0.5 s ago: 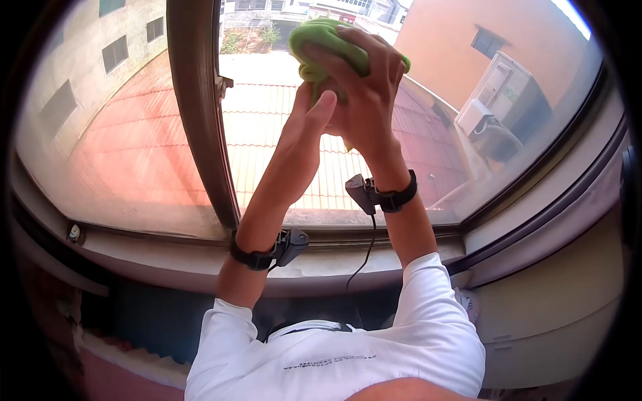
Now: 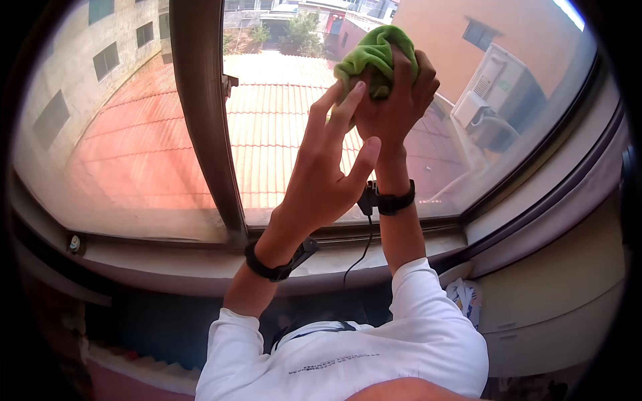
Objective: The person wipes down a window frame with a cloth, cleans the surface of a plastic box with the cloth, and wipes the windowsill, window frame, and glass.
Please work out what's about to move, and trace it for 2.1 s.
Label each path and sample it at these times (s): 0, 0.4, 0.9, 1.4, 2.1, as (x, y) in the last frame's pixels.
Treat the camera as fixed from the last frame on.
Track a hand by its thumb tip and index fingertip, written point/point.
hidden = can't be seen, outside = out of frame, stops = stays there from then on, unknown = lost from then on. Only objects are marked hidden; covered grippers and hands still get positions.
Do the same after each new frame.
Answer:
green cloth: (377, 58) (333, 62) (471, 94) (360, 85) (478, 76)
left hand: (373, 137)/(360, 83) (353, 124)/(325, 79) (441, 131)/(445, 96) (343, 129)/(337, 76) (468, 107)/(498, 78)
right hand: (360, 70)/(383, 47) (317, 79)/(335, 52) (463, 82)/(486, 79) (324, 104)/(344, 75) (456, 83)/(467, 69)

